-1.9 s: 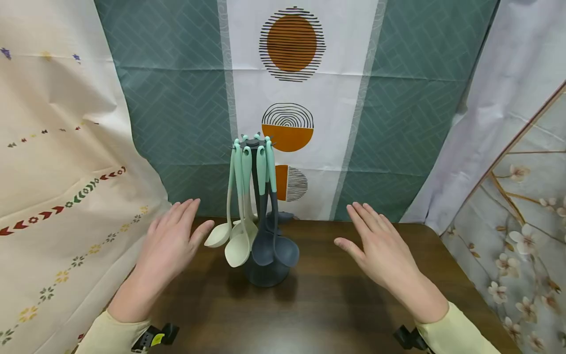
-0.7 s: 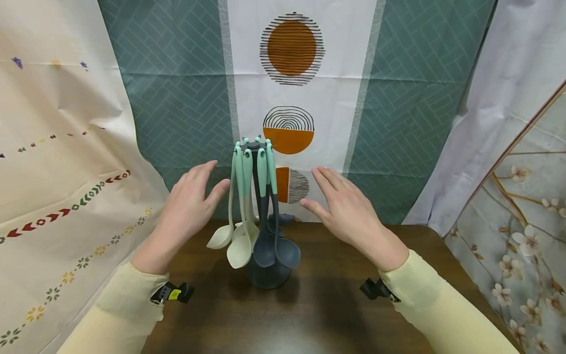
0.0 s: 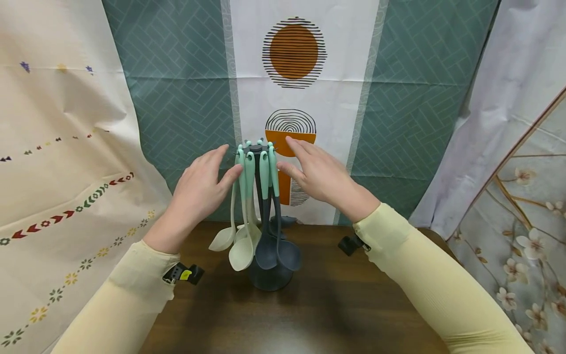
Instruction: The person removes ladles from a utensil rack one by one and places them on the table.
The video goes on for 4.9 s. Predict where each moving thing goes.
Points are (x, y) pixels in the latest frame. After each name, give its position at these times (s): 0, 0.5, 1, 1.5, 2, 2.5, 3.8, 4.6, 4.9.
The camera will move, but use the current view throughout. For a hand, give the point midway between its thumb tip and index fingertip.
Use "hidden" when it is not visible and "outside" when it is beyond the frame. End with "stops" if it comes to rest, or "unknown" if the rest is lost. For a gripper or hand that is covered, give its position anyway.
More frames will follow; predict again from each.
dark utensil rack with hanging utensils: (265, 222) (265, 222) (265, 222) (265, 222) (264, 222) (269, 222) (334, 231) (364, 236) (372, 240)
cream ladle with mint handle: (233, 206) (233, 206) (233, 206) (233, 206) (233, 205) (238, 204) (308, 213) (337, 221) (346, 226)
cream serving ladle with mint handle: (246, 214) (246, 214) (246, 214) (246, 214) (246, 214) (251, 214) (318, 220) (345, 224) (354, 229)
left hand: (231, 156) (233, 151) (234, 150) (236, 150) (239, 150) (250, 148) (326, 152) (363, 157) (369, 160)
right hand: (280, 152) (271, 148) (267, 148) (265, 148) (265, 149) (275, 149) (350, 153) (387, 158) (395, 160)

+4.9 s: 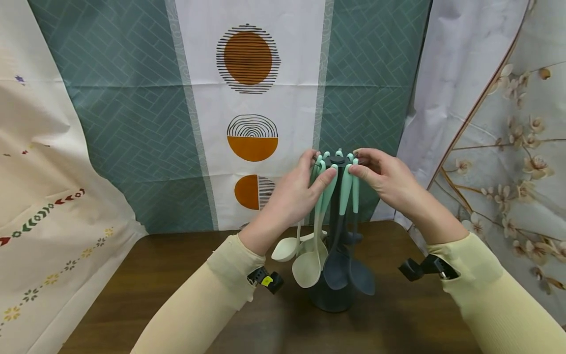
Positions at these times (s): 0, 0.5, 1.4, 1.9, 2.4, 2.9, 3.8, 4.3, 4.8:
cream ladle with mint handle: (299, 226) (300, 211) (300, 211) (300, 211) (300, 211) (296, 211) (282, 209) (267, 218) (254, 233)
left hand: (324, 160) (317, 170) (300, 221) (299, 228) (302, 232) (302, 237) (289, 235) (277, 241) (260, 254)
right hand: (348, 159) (354, 158) (327, 171) (326, 171) (327, 166) stops

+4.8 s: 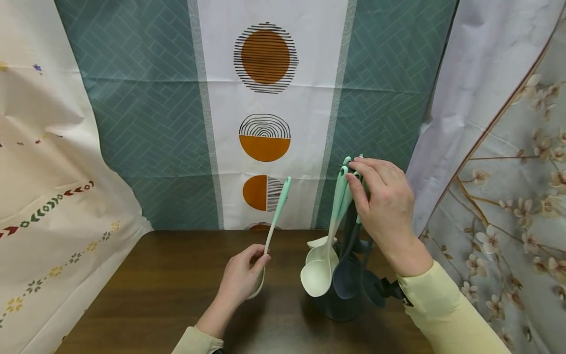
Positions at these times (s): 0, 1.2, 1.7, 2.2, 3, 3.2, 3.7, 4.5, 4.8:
cream ladle with mint handle: (270, 236) (217, 258) (201, 264) (184, 264) (160, 270) (153, 272) (141, 281) stops
left hand: (268, 257) (212, 273) (195, 280) (174, 280) (148, 287) (140, 290) (125, 296) (125, 299) (125, 301)

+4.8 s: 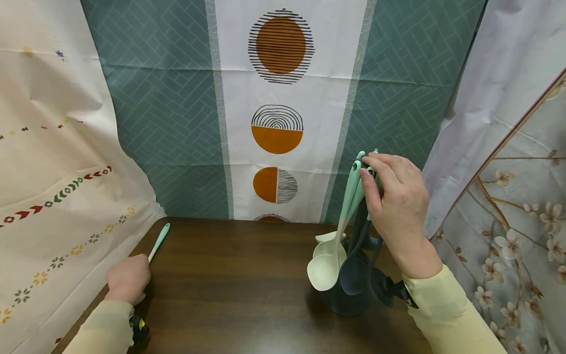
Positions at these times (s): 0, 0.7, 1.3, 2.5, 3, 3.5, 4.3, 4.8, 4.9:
cream ladle with mint handle: (149, 260) (144, 264) (139, 268) stops

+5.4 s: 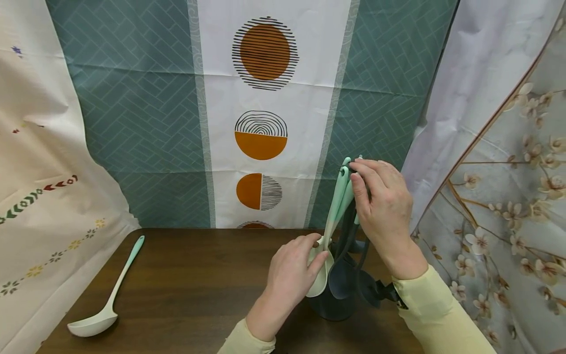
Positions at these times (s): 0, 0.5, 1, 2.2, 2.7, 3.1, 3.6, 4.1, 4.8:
cream serving ladle with mint handle: (328, 234) (328, 234) (327, 235) (322, 231) (318, 228) (314, 227) (301, 230) (287, 233) (265, 236)
left hand: (322, 247) (328, 253) (326, 253) (319, 249) (316, 247) (312, 246) (300, 247) (286, 250) (263, 252)

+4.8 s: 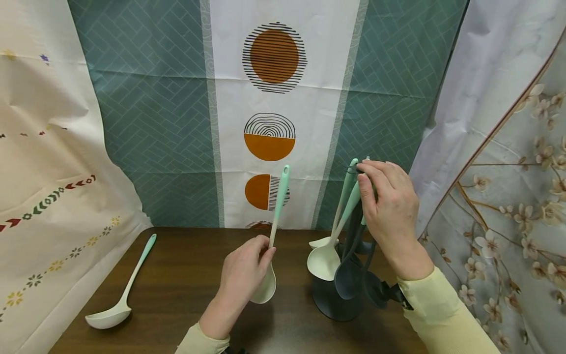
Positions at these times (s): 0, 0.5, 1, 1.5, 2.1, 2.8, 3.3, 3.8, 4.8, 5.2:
cream serving ladle with mint handle: (273, 235) (258, 238) (245, 241) (230, 245) (214, 247) (197, 255) (185, 259) (175, 262) (167, 268) (166, 271)
left hand: (271, 251) (256, 254) (242, 256) (226, 258) (210, 260) (191, 267) (180, 270) (169, 273) (159, 280) (158, 281)

